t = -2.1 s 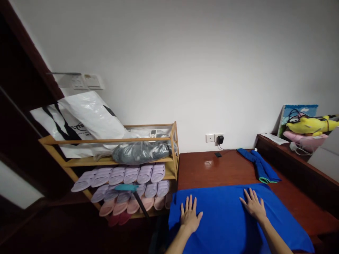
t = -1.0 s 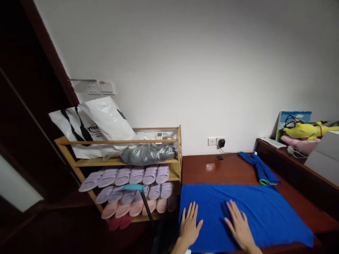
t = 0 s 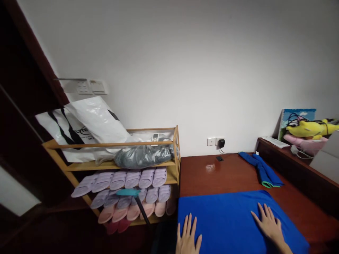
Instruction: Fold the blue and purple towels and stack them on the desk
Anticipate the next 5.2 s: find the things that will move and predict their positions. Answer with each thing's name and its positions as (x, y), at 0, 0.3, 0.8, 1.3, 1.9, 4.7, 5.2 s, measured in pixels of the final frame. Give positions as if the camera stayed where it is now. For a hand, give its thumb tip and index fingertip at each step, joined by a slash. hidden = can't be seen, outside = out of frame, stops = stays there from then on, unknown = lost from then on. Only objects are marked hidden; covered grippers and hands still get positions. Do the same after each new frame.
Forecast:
plain blue towel: (238, 224) (234, 217) (232, 217) (237, 225) (241, 222) (238, 212) (240, 219)
left hand: (199, 233)/(196, 216) (197, 229)/(195, 213) (198, 229)/(196, 213) (199, 228)/(197, 211) (199, 224)/(197, 207) (189, 242)/(192, 222) (190, 244)/(192, 225)
right hand: (254, 211)/(259, 202) (256, 196)/(258, 191) (252, 195)/(264, 189) (259, 239)/(257, 224) (259, 229)/(262, 214) (254, 212)/(253, 198) unknown

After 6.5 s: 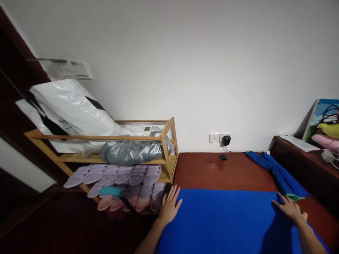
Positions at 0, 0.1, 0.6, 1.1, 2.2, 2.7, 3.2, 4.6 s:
plain blue towel: (233, 223) (235, 224) (233, 223) (242, 234) hidden (239, 230) outside outside
right hand: (275, 200)/(279, 195) (275, 200)/(281, 195) (276, 197)/(282, 193) outside/(306, 247) unknown

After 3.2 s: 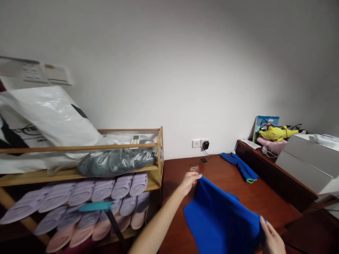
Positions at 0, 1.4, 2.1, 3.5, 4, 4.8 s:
plain blue towel: (224, 219) (216, 201) (213, 246) (190, 221) (191, 220) (192, 222)
left hand: (205, 176)/(203, 179) (178, 173)/(178, 174) (143, 219)/(142, 216) (182, 199)/(182, 189) (183, 221)/(182, 206) (185, 218)/(185, 204)

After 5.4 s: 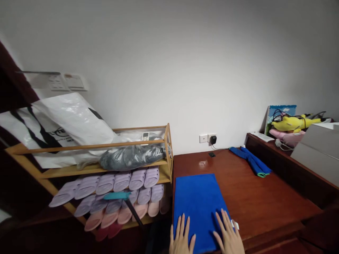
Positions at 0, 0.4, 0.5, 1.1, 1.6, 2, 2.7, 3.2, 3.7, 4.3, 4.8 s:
plain blue towel: (199, 210) (197, 190) (197, 185) (198, 184) (194, 177) stops
blue towel with green trim: (252, 162) (252, 162) (252, 162) (252, 162) (252, 162) (250, 156) (244, 158) (247, 155) (262, 164) (251, 191) (249, 207)
left hand: (191, 234)/(189, 218) (191, 211)/(189, 198) (191, 205)/(188, 193) (196, 201)/(193, 190) (202, 194)/(199, 184) (201, 194)/(198, 184) (201, 194)/(199, 183) (201, 193)/(199, 183) (198, 203)/(201, 191) (194, 219)/(192, 205) (192, 217)/(191, 204)
right hand: (215, 233)/(216, 214) (209, 209)/(210, 195) (208, 203)/(209, 190) (225, 207)/(223, 194) (253, 182)/(255, 179) (251, 178)/(253, 177) (249, 180)/(249, 177) (264, 164)/(263, 163) (277, 165)/(273, 163) (243, 208)/(243, 197) (248, 206)/(250, 200)

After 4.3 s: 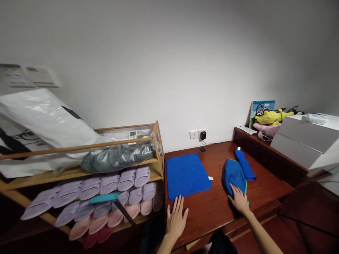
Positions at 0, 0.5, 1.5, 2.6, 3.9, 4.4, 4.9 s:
blue towel with green trim: (234, 177) (233, 188) (209, 206) (201, 211) (208, 202) (216, 206) (206, 189)
left hand: (186, 210)/(184, 197) (184, 208)/(183, 197) (194, 217)/(184, 202) (185, 180)/(185, 177) (182, 224)/(185, 207) (183, 202)/(182, 191) (179, 191)/(178, 182)
right hand: (231, 195)/(231, 185) (234, 193)/(236, 187) (212, 207)/(209, 194) (207, 206)/(205, 204) (225, 171)/(223, 166) (216, 205)/(216, 193) (206, 190)/(208, 181)

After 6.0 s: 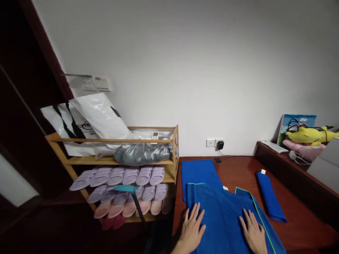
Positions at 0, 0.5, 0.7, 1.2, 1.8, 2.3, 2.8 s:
blue towel with green trim: (227, 219) (225, 209) (226, 210) (235, 212) (226, 220) (225, 213) (224, 211)
left hand: (202, 222)/(204, 206) (190, 192)/(188, 183) (187, 190)/(185, 182) (225, 231)/(227, 211) (179, 222)/(183, 209) (181, 190)/(182, 184) (185, 183)/(183, 186)
right hand: (243, 220)/(245, 209) (249, 214)/(251, 205) (255, 215)/(255, 206) (238, 220)/(240, 208) (251, 215)/(252, 208) (253, 190)/(252, 187) (262, 189)/(264, 193)

